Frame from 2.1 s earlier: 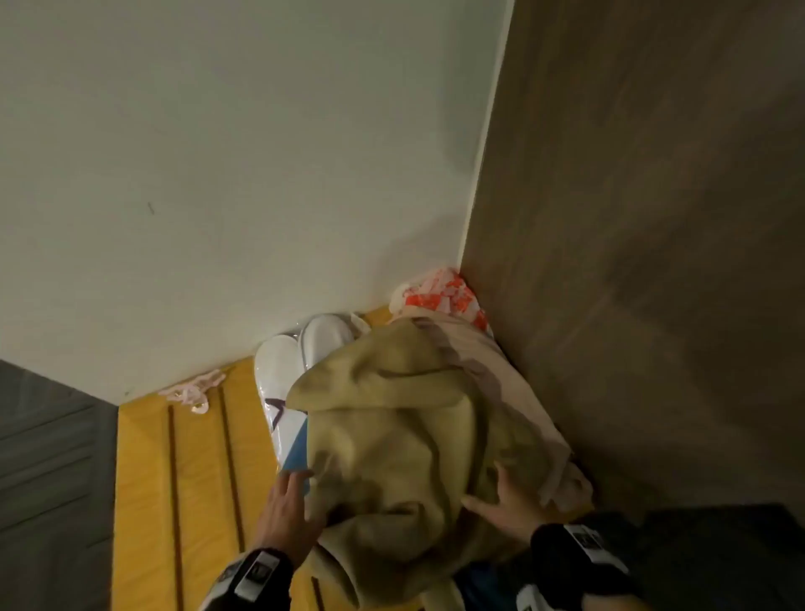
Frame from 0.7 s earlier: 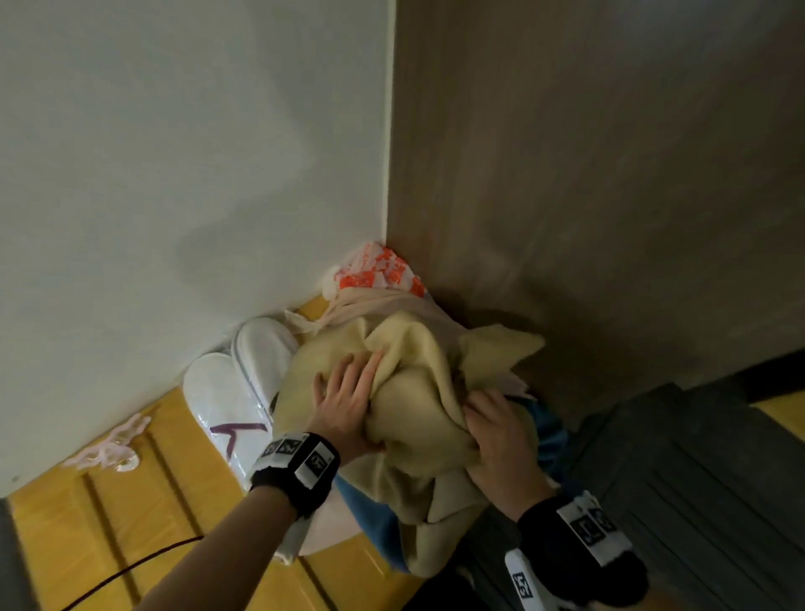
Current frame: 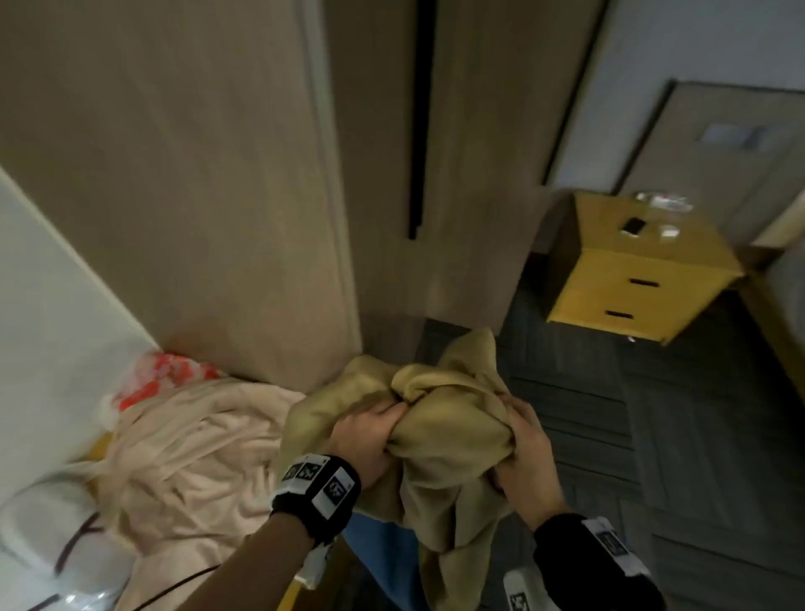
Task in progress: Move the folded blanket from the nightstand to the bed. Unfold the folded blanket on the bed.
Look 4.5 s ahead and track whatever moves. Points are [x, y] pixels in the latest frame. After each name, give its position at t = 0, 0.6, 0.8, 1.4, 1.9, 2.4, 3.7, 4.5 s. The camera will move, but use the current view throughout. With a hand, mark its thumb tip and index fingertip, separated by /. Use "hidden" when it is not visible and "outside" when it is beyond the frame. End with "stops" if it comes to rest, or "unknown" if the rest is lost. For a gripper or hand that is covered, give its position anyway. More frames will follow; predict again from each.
blue and tan blanket: [428, 447] outside outside outside outside outside outside outside
left hand: [403, 443]/[410, 398] outside outside outside outside outside outside outside
right hand: [484, 441]/[477, 408] outside outside outside outside outside outside outside

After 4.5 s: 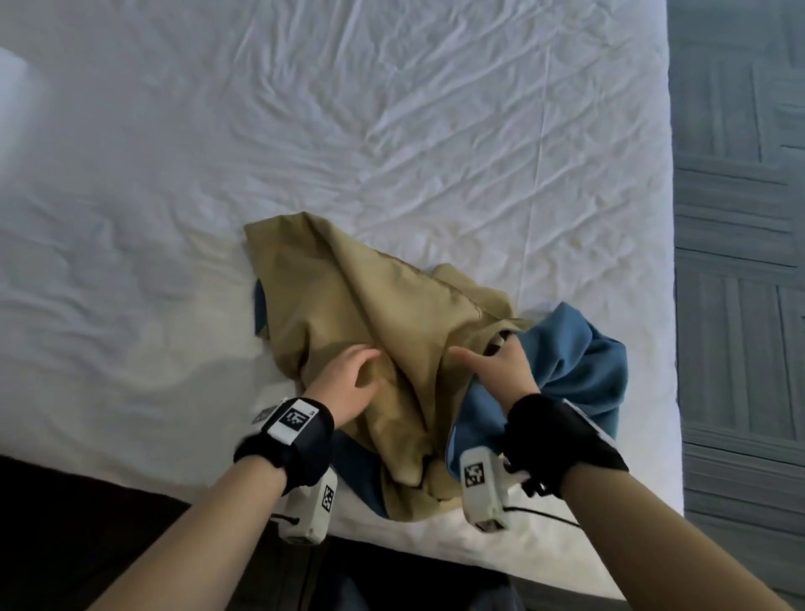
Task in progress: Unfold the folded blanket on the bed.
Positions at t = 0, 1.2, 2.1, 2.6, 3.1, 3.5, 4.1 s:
blue and tan blanket: [409, 353] [414, 395] [428, 241] [410, 277] [408, 268] [451, 192] [459, 226]
left hand: [382, 376]/[378, 346] [366, 313]/[378, 286] [412, 182]/[402, 145] [377, 280]/[356, 252] [385, 277]/[379, 269] [429, 163]/[416, 136] [436, 259]/[426, 245]
right hand: [447, 351]/[473, 331] [535, 369]/[536, 319] [571, 146]/[562, 105] [464, 328]/[466, 316] [438, 285]/[436, 285] [482, 126]/[504, 111] [480, 243]/[487, 255]

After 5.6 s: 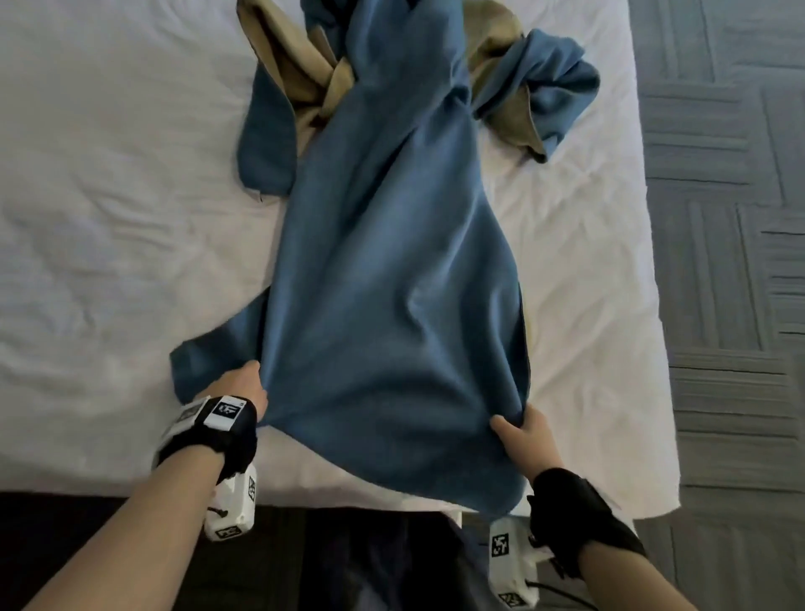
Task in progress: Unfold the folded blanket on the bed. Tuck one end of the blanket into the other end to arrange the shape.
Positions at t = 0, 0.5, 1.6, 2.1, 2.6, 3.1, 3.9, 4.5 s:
blue and tan blanket: [396, 227] [385, 255] [386, 260] [380, 245] [371, 233] stops
left hand: [260, 390]/[252, 382] [284, 460]/[262, 459] [231, 409]/[225, 411] [207, 338]/[193, 345] [349, 371]/[357, 324] [442, 422]/[419, 371] [503, 348]/[495, 330] [615, 275]/[605, 264]
right hand: [494, 420]/[499, 412] [524, 456]/[549, 434] [533, 412]/[547, 393] [538, 360]/[543, 385] [510, 403]/[492, 364] [643, 417]/[619, 372] [622, 278]/[597, 283] [659, 163]/[652, 175]

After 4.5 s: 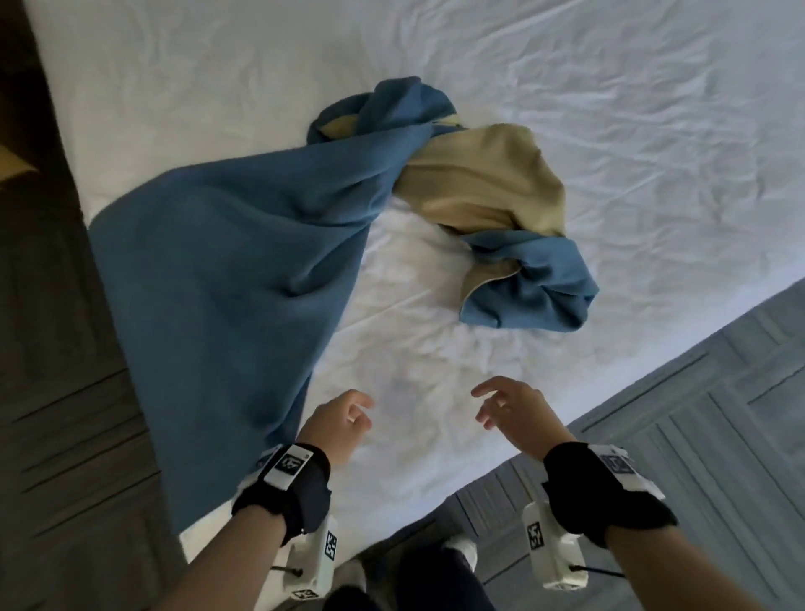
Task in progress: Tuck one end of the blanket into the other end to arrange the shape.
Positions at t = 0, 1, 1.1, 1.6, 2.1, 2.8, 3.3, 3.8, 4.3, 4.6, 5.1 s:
blue and tan blanket: [333, 214] [360, 189] [365, 188] [394, 160] [392, 174] [487, 166] [471, 188] [528, 150] [553, 131] [609, 106] [635, 104]
left hand: [360, 418]/[373, 408] [446, 302]/[457, 289] [469, 293]/[479, 276] [502, 247]/[512, 236] [500, 220]/[504, 216] [579, 161]/[559, 147] [568, 176]/[539, 154] [638, 93]/[621, 100] [697, 84]/[679, 94] [684, 76]/[677, 54] [764, 50]/[751, 32]
right hand: [491, 402]/[472, 400] [511, 261]/[502, 204] [526, 254]/[499, 212] [660, 118]/[627, 100] [579, 152]/[560, 140] [713, 81]/[682, 56] [635, 113]/[606, 105] [704, 103]/[674, 47] [679, 108]/[671, 90] [802, 39]/[786, 36] [793, 61]/[778, 20]

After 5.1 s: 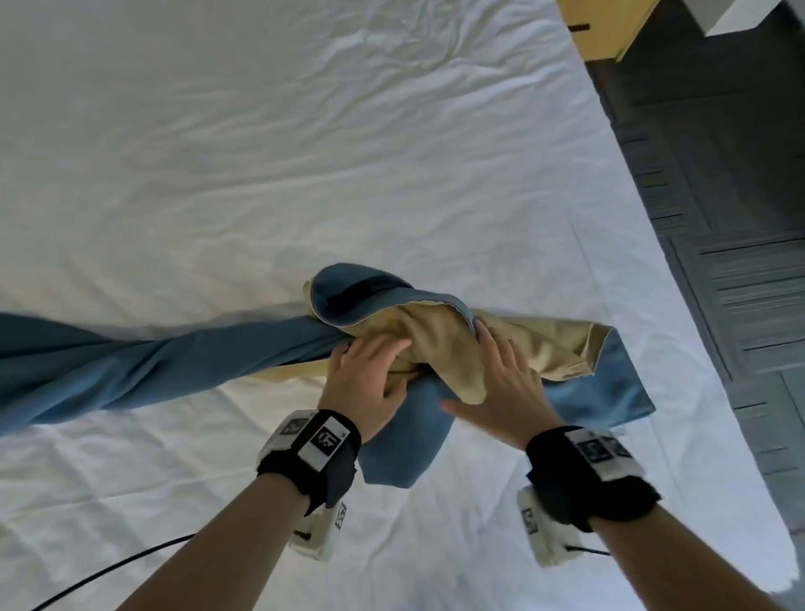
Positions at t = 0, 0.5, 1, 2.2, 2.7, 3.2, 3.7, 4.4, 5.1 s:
blue and tan blanket: [340, 338] [351, 345] [334, 342] [271, 386] [352, 377] [385, 337] [473, 363] [475, 341] [524, 364]
left hand: [401, 379]/[408, 340] [335, 351]/[354, 301] [326, 330]/[332, 309] [342, 401]/[361, 385] [336, 382]/[353, 360] [365, 362]/[375, 312] [479, 382]/[466, 340] [532, 371]/[496, 328] [488, 362]/[492, 337]
right hand: [445, 405]/[478, 324] [382, 420]/[397, 372] [390, 399]/[399, 355] [351, 356]/[314, 343] [424, 306]/[420, 304] [622, 366]/[624, 299] [634, 343]/[615, 317] [611, 304]/[609, 267] [744, 315]/[746, 326]

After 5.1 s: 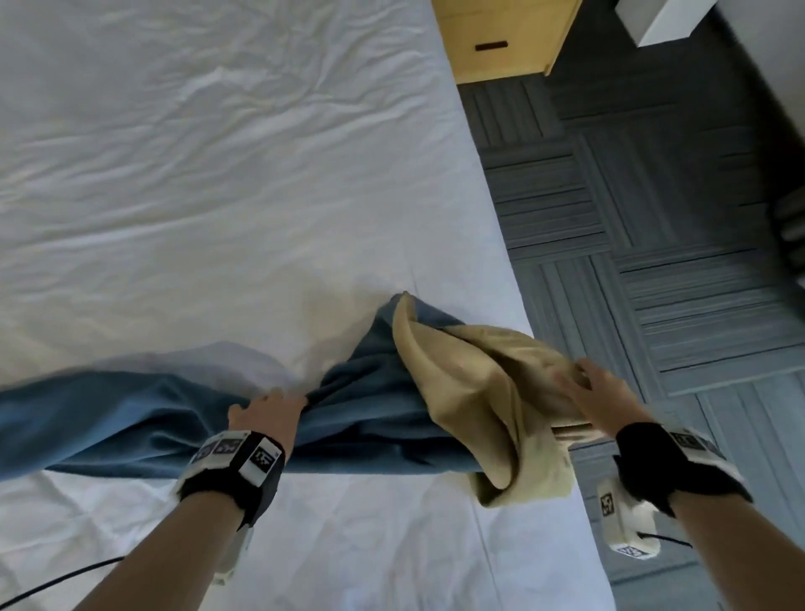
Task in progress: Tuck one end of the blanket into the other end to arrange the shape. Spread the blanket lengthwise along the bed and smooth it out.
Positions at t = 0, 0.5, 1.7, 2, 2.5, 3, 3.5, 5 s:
blue and tan blanket: [321, 428] [314, 424] [281, 413] [239, 421] [85, 440] [85, 440] outside outside
left hand: [284, 426]/[305, 395] [402, 447]/[400, 375] [346, 407]/[355, 385] [323, 420]/[329, 374] [93, 534]/[98, 479] outside outside outside
right hand: [545, 373]/[561, 381] [532, 419]/[539, 394] [578, 336]/[558, 327] [469, 376]/[450, 348] [217, 473]/[196, 445] outside outside outside

